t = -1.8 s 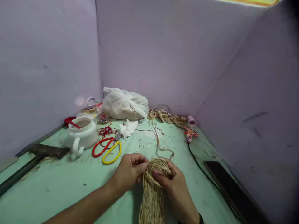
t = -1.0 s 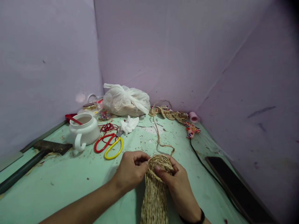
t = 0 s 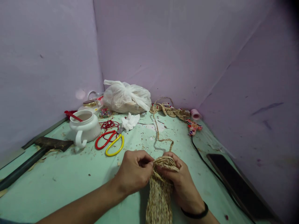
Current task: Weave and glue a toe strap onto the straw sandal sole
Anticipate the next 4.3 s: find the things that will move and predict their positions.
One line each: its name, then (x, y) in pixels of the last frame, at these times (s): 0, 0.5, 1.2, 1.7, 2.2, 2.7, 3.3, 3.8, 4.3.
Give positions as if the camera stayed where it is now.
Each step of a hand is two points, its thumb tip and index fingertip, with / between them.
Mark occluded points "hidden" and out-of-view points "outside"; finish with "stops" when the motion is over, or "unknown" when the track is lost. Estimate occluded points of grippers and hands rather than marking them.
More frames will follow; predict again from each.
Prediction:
woven straw sandal sole: (160, 193) (160, 191) (152, 179) (154, 173) (155, 175) (153, 175) (154, 178) (158, 174) (154, 178)
long twisted straw rope: (166, 141) (168, 142) (172, 145) (174, 144) (171, 145) (172, 145) (173, 146) (162, 139) (161, 143)
left hand: (152, 164)/(156, 166) (155, 165)/(160, 168) (146, 153)/(144, 151) (150, 152)/(147, 150) (150, 154)/(148, 152) (147, 149)/(142, 146) (148, 150)/(143, 147) (150, 157)/(147, 147) (148, 155)/(146, 149)
right hand: (156, 166)/(164, 162) (156, 164)/(163, 159) (172, 150)/(169, 149) (171, 148)/(165, 153) (167, 155)/(164, 153) (171, 155)/(166, 154) (167, 158)/(167, 159) (169, 154)/(168, 157) (168, 157)/(166, 158)

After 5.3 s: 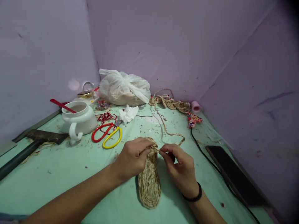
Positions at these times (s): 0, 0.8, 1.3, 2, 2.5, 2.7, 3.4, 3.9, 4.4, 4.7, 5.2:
red and yellow handled scissors: (111, 132) (111, 132) (112, 131) (105, 129) (125, 136) (109, 129) (129, 161) (132, 158) (138, 158) (136, 159) (112, 130)
long twisted straw rope: (173, 135) (170, 139) (170, 139) (172, 140) (172, 140) (172, 140) (169, 140) (170, 138) (171, 138) (171, 138) (169, 139)
crumpled white tissue: (128, 114) (128, 114) (128, 114) (131, 115) (131, 116) (104, 101) (94, 105) stops
left hand: (151, 150)/(160, 147) (144, 142)/(148, 142) (110, 140)/(114, 133) (112, 124)/(103, 124) (127, 131)/(124, 135) (123, 125)/(121, 130) (120, 170)/(131, 149) (123, 161)/(135, 144) (130, 158)/(139, 146) (129, 159)/(138, 149) (115, 132)/(112, 128)

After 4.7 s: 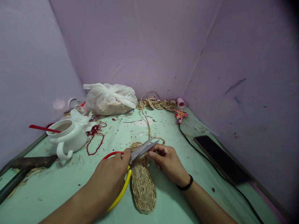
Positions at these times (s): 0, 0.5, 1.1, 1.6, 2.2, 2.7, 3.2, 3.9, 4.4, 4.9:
red and yellow handled scissors: (127, 166) (102, 142) (101, 146) stops
long twisted straw rope: (156, 138) (155, 140) (151, 141) (151, 140) (152, 141) (154, 138) (153, 138) (158, 135) (151, 141) (150, 141)
left hand: (120, 167)/(129, 155) (106, 143)/(103, 140) (126, 159)/(128, 155) (126, 159)/(130, 158) (125, 161)/(134, 148) (129, 160)/(139, 152) (129, 166)/(138, 163) (133, 158)/(132, 163) (132, 156)/(136, 161) (127, 165)/(140, 156)
right hand: (147, 152)/(148, 155) (148, 152)/(150, 153) (149, 154)/(148, 153) (147, 157)/(143, 156) (148, 155)/(146, 155) (151, 156)/(147, 154) (151, 157)/(147, 156) (152, 156)/(150, 159) (148, 162)/(146, 160) (157, 153)/(156, 155)

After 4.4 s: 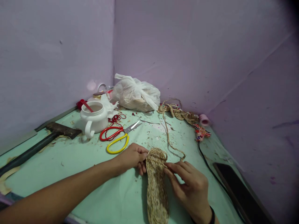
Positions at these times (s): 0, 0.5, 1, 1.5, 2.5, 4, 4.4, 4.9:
woven straw sandal sole: (157, 185) (157, 185) (157, 184) (157, 181) (159, 180) (163, 180) stops
red and yellow handled scissors: (120, 136) (120, 136) (120, 136) (120, 136) (120, 136) (134, 131) (143, 156) (146, 159)
left hand: (151, 157)/(153, 163) (147, 164)/(160, 160) (154, 161)/(158, 159) (152, 159)/(154, 156) (153, 159)/(154, 156) (140, 139)/(137, 131) (132, 160)/(150, 147) (136, 161)/(153, 151)
right hand: (167, 170)/(165, 166) (181, 165)/(180, 167) (165, 164)/(161, 169) (167, 170)/(164, 167) (176, 161)/(171, 156) (172, 161)/(171, 157) (173, 161)/(175, 163) (174, 164)/(176, 168)

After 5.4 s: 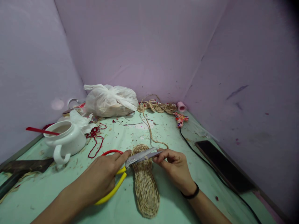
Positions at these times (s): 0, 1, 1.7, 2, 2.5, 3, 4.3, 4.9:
red and yellow handled scissors: (123, 167) (102, 148) stops
long twisted straw rope: (158, 142) (158, 142) (165, 138) (167, 136) (167, 138) (163, 140) (159, 143) (159, 143)
left hand: (115, 169)/(133, 154) (123, 153)/(125, 154) (140, 155)/(147, 151) (144, 156)/(148, 156) (143, 160)/(148, 163) (142, 160)/(146, 158) (139, 152)/(145, 148) (132, 152)/(135, 152)
right hand: (155, 159)/(157, 164) (156, 154)/(155, 153) (157, 156)/(155, 158) (160, 156)/(156, 159) (156, 157)/(155, 163) (154, 158)/(153, 161) (156, 153)/(152, 153) (156, 153)/(153, 153)

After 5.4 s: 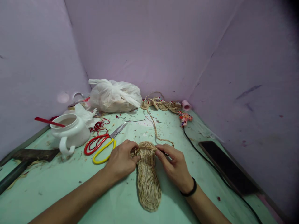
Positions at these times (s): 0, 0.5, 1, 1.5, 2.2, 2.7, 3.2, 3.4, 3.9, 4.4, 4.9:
red and yellow handled scissors: (106, 142) (106, 142) (106, 142) (106, 139) (130, 158) (129, 156) (116, 137) (111, 136) stops
long twisted straw rope: (163, 140) (146, 133) (155, 128) (153, 124) (155, 123) (153, 121) (147, 113) (146, 116) (149, 127) (155, 133) (163, 130)
red string: (100, 127) (100, 127) (100, 127) (100, 127) (109, 145) (108, 145) (118, 159) (110, 147) stops
left hand: (138, 156)/(139, 150) (138, 154)/(140, 152) (124, 142)/(126, 139) (107, 142)/(109, 132) (135, 159)/(145, 153) (130, 159)/(139, 157) (115, 140)/(117, 142) (111, 137)/(111, 133) (137, 144)/(145, 145) (142, 150)/(143, 153) (120, 160)/(121, 168)
right hand: (157, 151)/(153, 149) (140, 146)/(136, 150) (166, 123)/(161, 122) (164, 131)/(160, 129) (156, 137)/(154, 137) (155, 137)/(153, 137) (139, 124)/(138, 124) (140, 126)/(141, 127) (145, 144)/(143, 146) (148, 150)/(144, 150) (182, 128)/(185, 129)

